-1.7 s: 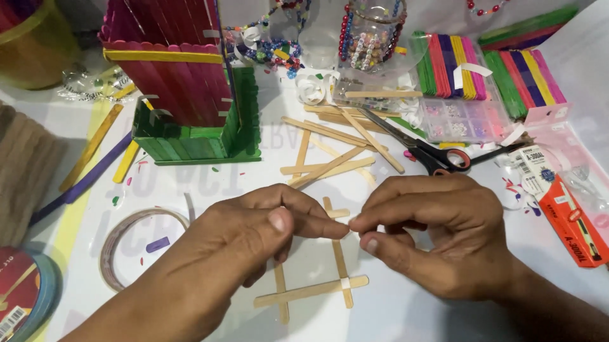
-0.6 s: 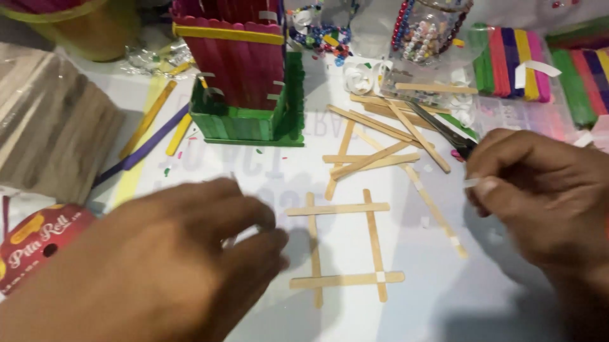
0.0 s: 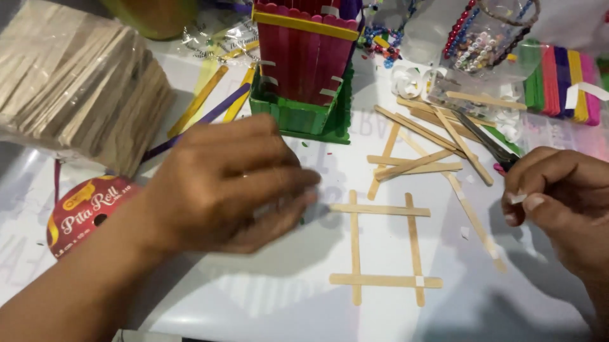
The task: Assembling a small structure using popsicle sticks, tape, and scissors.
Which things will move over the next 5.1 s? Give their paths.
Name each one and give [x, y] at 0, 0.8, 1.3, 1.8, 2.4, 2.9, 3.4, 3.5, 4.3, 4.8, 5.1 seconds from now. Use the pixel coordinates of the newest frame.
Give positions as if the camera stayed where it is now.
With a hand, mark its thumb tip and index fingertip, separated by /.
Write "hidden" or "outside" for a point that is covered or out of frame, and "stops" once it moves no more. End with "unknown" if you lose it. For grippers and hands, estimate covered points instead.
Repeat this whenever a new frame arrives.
small white tape piece: [518, 199] [486, 236] hidden hidden hidden hidden hidden hidden hidden [362, 276] [361, 277]
left hand: [323, 191]/[314, 181] [351, 308]/[341, 273] [341, 316]/[319, 284] [334, 311]/[315, 282] [334, 315]/[312, 288] [333, 320]/[304, 291] [333, 314]/[290, 288] [332, 310]/[293, 287] [333, 324]/[326, 282] [353, 304]/[328, 289] [351, 294]/[339, 281]
right hand: [525, 196]/[523, 199] [493, 235]/[494, 239] [383, 279]/[379, 288] [373, 277]/[377, 287] [370, 281]/[374, 287] [368, 281]/[371, 283] [365, 280]/[374, 287] [367, 282]/[370, 285] [354, 277]/[392, 280] [439, 281]/[442, 274] [434, 287]/[441, 289]

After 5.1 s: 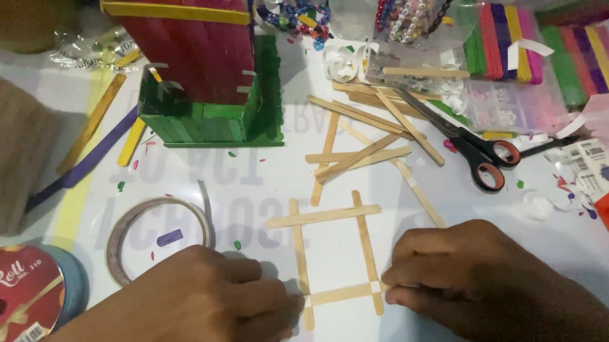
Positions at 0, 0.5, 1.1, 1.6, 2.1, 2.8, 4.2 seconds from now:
plain popsicle stick with tape squares: [341, 294] [339, 294] [342, 290] [365, 298] [445, 105] [400, 211] [405, 218]
left hand: [291, 328]/[280, 312] [295, 312]/[255, 313] [289, 295]/[262, 308] [274, 315]/[257, 303] [352, 106]/[335, 61] [374, 215]/[371, 228] [395, 248]/[376, 263]
right hand: [389, 295]/[398, 292] [392, 294]/[399, 297] [391, 287]/[394, 291] [442, 310]/[449, 305] [573, 97]/[594, 60] [418, 217]/[418, 204] [415, 212]/[394, 212]

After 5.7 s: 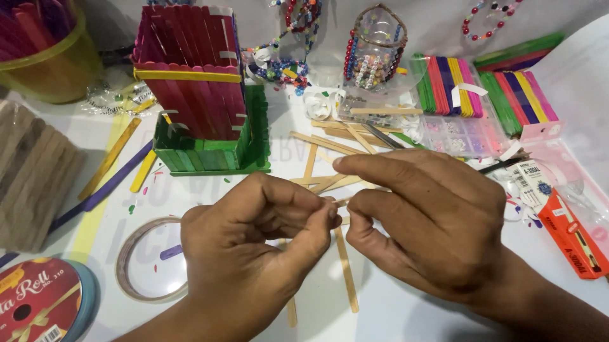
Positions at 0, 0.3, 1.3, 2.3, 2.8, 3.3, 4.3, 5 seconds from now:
plain popsicle stick with tape squares: [338, 203] [339, 207] [333, 203] [365, 179] [338, 192] [335, 233] stops
left hand: [332, 211]/[314, 212] [332, 213]/[315, 214] [329, 205]/[311, 210] [296, 167]/[288, 163] [326, 182]/[324, 135] [338, 242]/[321, 264] [315, 243]/[333, 249] [318, 240]/[331, 247]
right hand: [357, 191]/[361, 208] [359, 194]/[364, 210] [338, 232]/[347, 219] [439, 182]/[425, 163] [393, 194]/[395, 193] [362, 237]/[360, 232] [358, 231]/[352, 226] [346, 232]/[354, 227]

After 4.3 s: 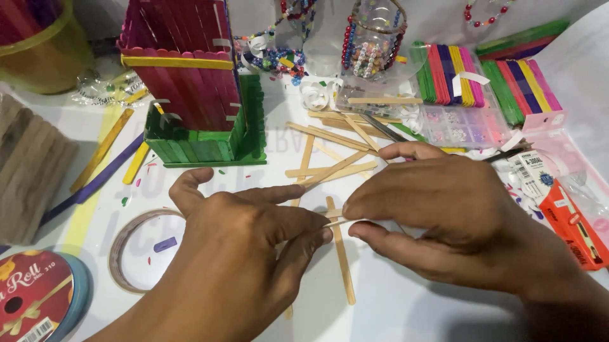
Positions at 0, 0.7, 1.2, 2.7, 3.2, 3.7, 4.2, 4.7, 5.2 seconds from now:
plain popsicle stick with tape squares: [330, 224] [328, 225] [326, 222] [307, 203] [319, 234] [314, 202] [313, 248] [328, 302] [325, 295]
left hand: [310, 238]/[329, 244] [313, 235]/[327, 242] [309, 235]/[326, 242] [319, 211]/[312, 232] [334, 247]/[304, 273] [287, 245]/[263, 197] outside/[264, 261] [280, 305]/[266, 321] [269, 280]/[265, 276]
right hand: [353, 226]/[348, 220] [342, 226]/[349, 221] [344, 222]/[354, 220] [392, 219]/[427, 212] [391, 226]/[380, 207] [385, 195]/[389, 189] [373, 245]/[364, 230] [393, 307]/[383, 293] [382, 309]/[378, 299]

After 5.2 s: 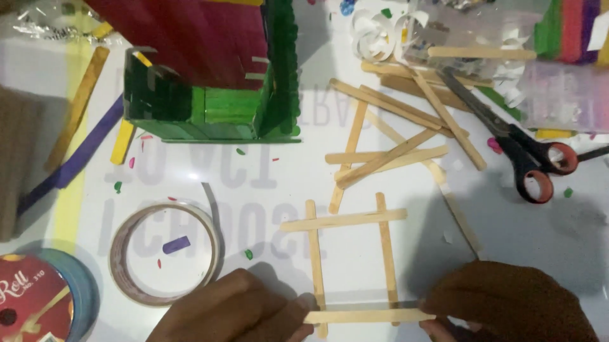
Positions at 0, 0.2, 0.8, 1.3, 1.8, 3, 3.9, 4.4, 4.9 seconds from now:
plain popsicle stick with tape squares: [369, 315] [366, 312] [354, 312] [357, 314] [360, 316] [354, 311] stops
left hand: [311, 318]/[304, 306] [317, 319]/[311, 302] [291, 313]/[291, 331] [303, 319]/[291, 319] [295, 316]/[269, 331] [308, 312]/[284, 335] [267, 311]/[261, 314] [303, 317]/[285, 325] [303, 316]/[291, 323]
right hand: [424, 318]/[423, 310] [431, 315]/[427, 297] [415, 313]/[410, 299] [436, 317]/[426, 312] [418, 311]/[410, 302] [423, 310]/[415, 305] [417, 312]/[413, 304] [428, 309]/[421, 306] [421, 308]/[413, 301]

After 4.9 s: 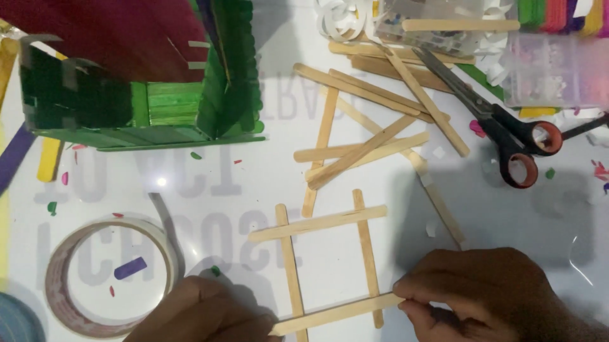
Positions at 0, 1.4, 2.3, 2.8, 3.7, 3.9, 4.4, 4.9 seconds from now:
plain popsicle stick with tape squares: [336, 314] [339, 309] [335, 298] [338, 295] [341, 288] [341, 288] [341, 288] [356, 250]
plain wooden popsicle stick: [319, 223] [319, 223] [319, 223] [319, 223] [319, 223] [319, 223] [338, 244] [380, 222]
plain wooden popsicle stick: [291, 274] [291, 274] [291, 274] [291, 274] [291, 274] [291, 274] [291, 274] [323, 244]
plain wooden popsicle stick: [368, 258] [368, 258] [368, 258] [368, 258] [368, 258] [368, 258] [368, 258] [421, 229]
left hand: [280, 331]/[269, 337] [265, 335]/outside [245, 314]/[259, 289] [270, 328]/[243, 286] [242, 247]/[214, 241] [251, 242]/[227, 241] [266, 262]/[250, 259] [325, 307]/[310, 175]
right hand: [409, 303]/[400, 296] [410, 305]/[424, 315] [404, 280]/[425, 298] [413, 291]/[425, 296] [437, 243]/[429, 224] [402, 224]/[389, 192] [400, 242]/[404, 233] [475, 216]/[505, 223]

